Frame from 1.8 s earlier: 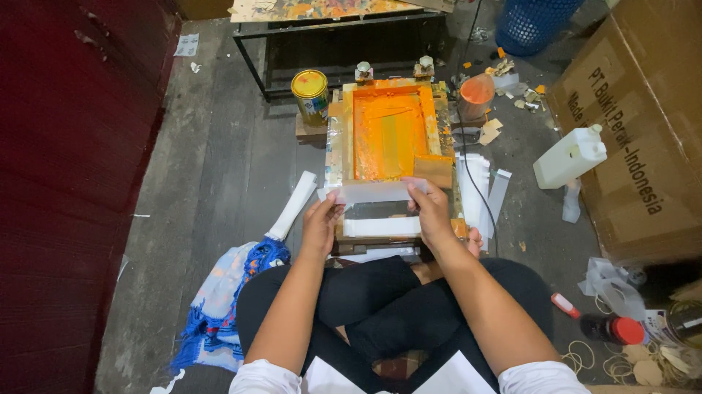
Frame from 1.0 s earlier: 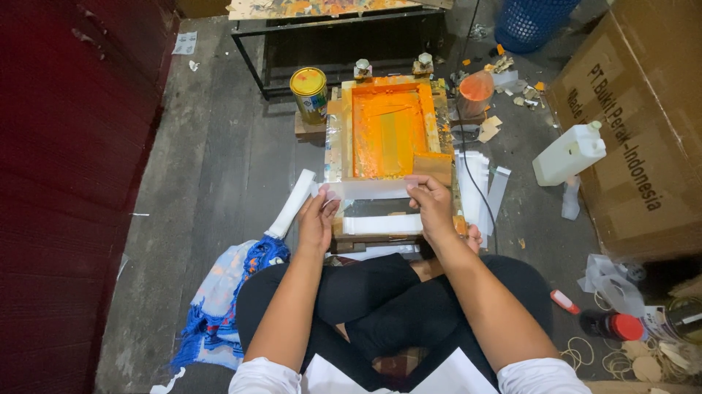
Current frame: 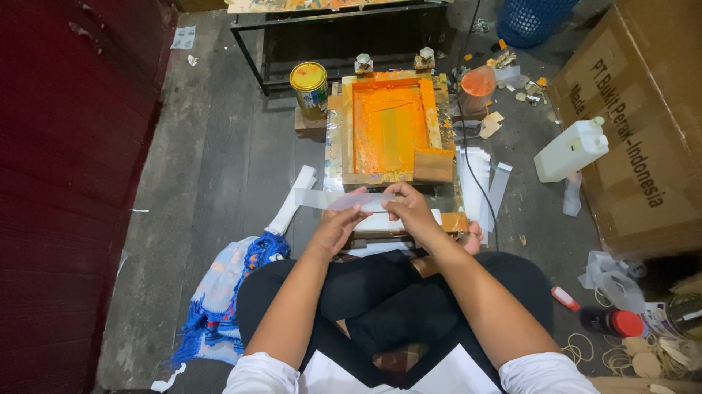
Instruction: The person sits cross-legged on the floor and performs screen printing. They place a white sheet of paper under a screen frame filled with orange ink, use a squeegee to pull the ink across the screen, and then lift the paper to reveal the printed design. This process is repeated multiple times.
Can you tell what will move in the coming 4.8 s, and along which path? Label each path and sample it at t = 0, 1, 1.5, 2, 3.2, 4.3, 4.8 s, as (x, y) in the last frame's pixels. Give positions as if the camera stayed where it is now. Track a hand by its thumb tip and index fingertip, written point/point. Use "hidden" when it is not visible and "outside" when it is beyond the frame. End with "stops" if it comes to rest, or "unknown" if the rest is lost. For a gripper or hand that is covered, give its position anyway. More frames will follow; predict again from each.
translucent white strip: (346, 201) (343, 200) (352, 196) (375, 184) (380, 182) (389, 182) (402, 189)
left hand: (360, 206)/(360, 189) (350, 201)/(352, 190) (346, 198)/(347, 187) (336, 192)/(335, 184) (334, 194)/(331, 187) (345, 198)/(340, 184) (356, 200)/(352, 187)
right hand: (383, 204)/(382, 193) (387, 203)/(384, 195) (395, 193)/(395, 186) (418, 179)/(416, 173) (425, 178)/(420, 173) (428, 177)/(437, 158) (391, 188)/(391, 184)

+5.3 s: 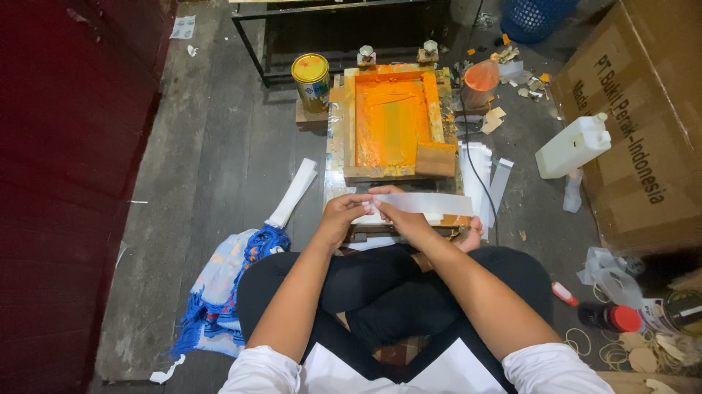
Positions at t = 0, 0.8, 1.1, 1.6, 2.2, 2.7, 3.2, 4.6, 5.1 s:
translucent white strip: (417, 204) (391, 189) (376, 188) (370, 194) (360, 220) (364, 221) (366, 225) (358, 185) (365, 194)
left hand: (371, 210)/(369, 195) (344, 197)/(339, 185) (329, 195)/(322, 187) (320, 196)/(312, 182) (362, 219)/(362, 196) (367, 223)/(367, 203) (370, 229)/(367, 207) (346, 213)/(343, 205) (348, 219)/(345, 208)
right hand: (376, 203)/(371, 193) (394, 186)/(392, 181) (405, 182)/(403, 179) (416, 190)/(409, 180) (409, 228)/(401, 210) (412, 235)/(406, 218) (419, 237)/(414, 226) (409, 164)/(407, 144) (414, 170)/(406, 144)

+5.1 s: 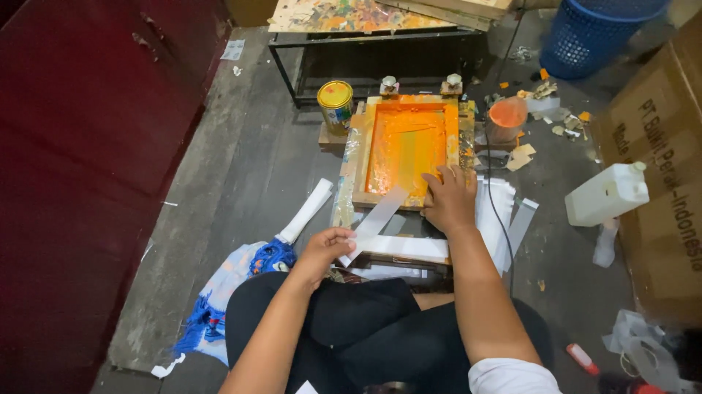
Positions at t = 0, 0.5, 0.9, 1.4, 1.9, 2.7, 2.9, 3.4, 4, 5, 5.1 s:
translucent white strip: (374, 223) (382, 215) (395, 194) (399, 189) (395, 200) hidden hidden hidden hidden hidden hidden
wooden squeegee: (441, 186) (453, 149) (454, 148) (454, 150) (443, 172) (443, 184) (427, 157) (420, 183) (425, 176) (426, 189) (425, 187)
wooden screen frame with orange ink: (408, 151) (407, 129) (408, 130) (409, 130) (406, 139) (402, 147) stops
left hand: (354, 246)/(354, 235) (370, 229)/(367, 217) (393, 212)/(386, 204) (411, 230)/(402, 210) (403, 240)/(395, 214) (373, 220)/(364, 196) (376, 220)/(367, 195) (377, 223)/(369, 198) stops
right hand: (429, 204)/(424, 176) (425, 175)/(438, 149) (424, 175)/(437, 149) (427, 176)/(439, 150) (425, 192)/(436, 160) (432, 191)/(427, 177) (422, 161)/(415, 149) (415, 193)/(408, 172) (417, 181)/(412, 171) (414, 199)/(406, 184) (414, 197)/(405, 184)

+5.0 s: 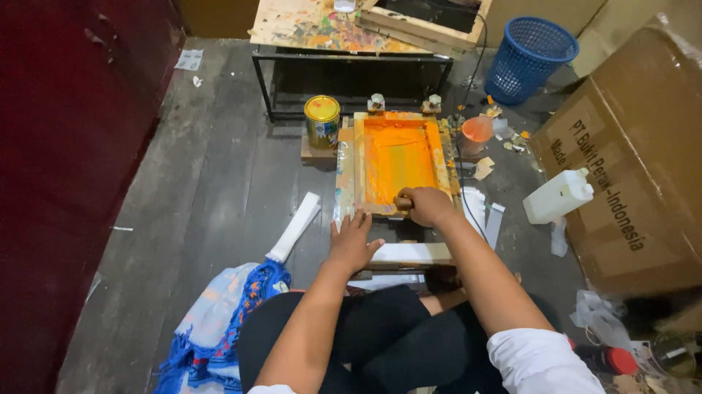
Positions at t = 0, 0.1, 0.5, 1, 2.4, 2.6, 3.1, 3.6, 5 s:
wooden squeegee: (412, 202) (412, 200) (402, 170) (406, 192) (411, 196) (415, 205) (408, 175) stops
right hand: (412, 211)/(401, 198) (413, 209)/(400, 198) (408, 177)/(396, 165) (409, 204)/(396, 185) (411, 208)/(401, 192) (418, 211)/(410, 207) (412, 180)/(407, 172) (407, 194)/(399, 177) (406, 192)/(399, 170)

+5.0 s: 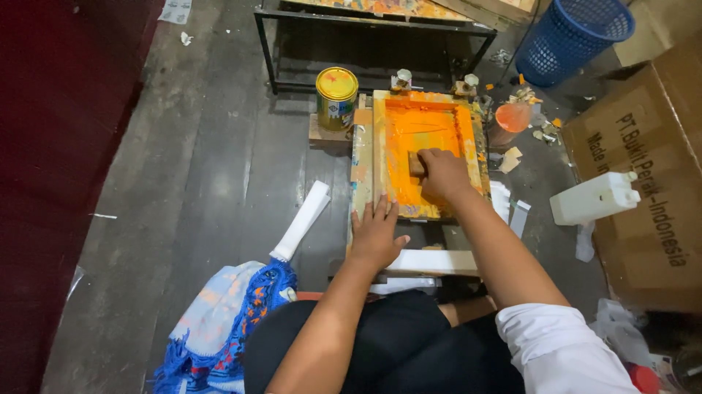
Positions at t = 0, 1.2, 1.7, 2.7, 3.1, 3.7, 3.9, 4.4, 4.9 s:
wooden squeegee: (426, 164) (423, 158) (440, 197) (433, 196) (483, 199) (472, 202) (470, 204) (466, 204) (477, 196)
left hand: (406, 236)/(394, 204) (407, 236)/(395, 204) (402, 242)/(392, 207) (403, 241)/(392, 208) (397, 239)/(388, 213) (402, 244)/(387, 221) (404, 247)/(387, 222) (397, 246)/(387, 227) (409, 249)/(404, 235)
right hand: (427, 181)/(420, 155) (425, 171)/(420, 152) (450, 206)/(436, 190) (441, 204)/(429, 189) (493, 218)/(482, 198) (477, 219)/(467, 192) (472, 221)/(465, 193) (454, 223)/(462, 190) (456, 215)/(464, 191)

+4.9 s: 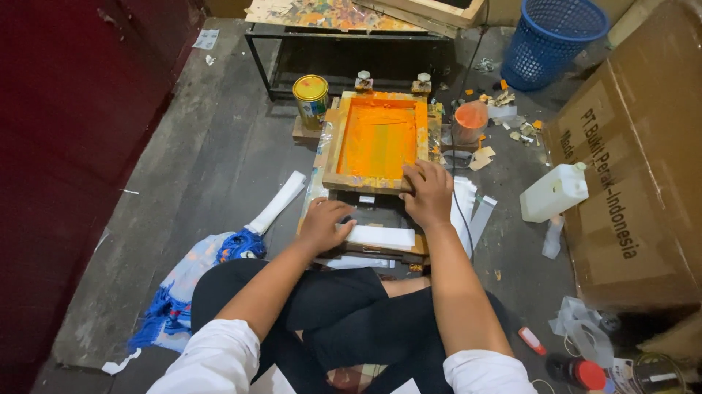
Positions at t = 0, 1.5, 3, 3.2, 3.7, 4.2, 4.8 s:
translucent white strip: (366, 199) (353, 203) (371, 203) (365, 201) (352, 197) (325, 203) (316, 211)
left hand: (355, 223)/(353, 211) (324, 212)/(329, 200) (332, 211)/(335, 212) (326, 210)/(329, 210) (309, 199)/(313, 198) (327, 199)/(334, 190) (338, 212)/(342, 200)
right hand: (402, 195)/(404, 170) (407, 200)/(405, 176) (377, 196)/(380, 198) (386, 191)/(386, 195) (392, 192)/(388, 186) (372, 205)/(371, 195) (366, 219)/(361, 209)

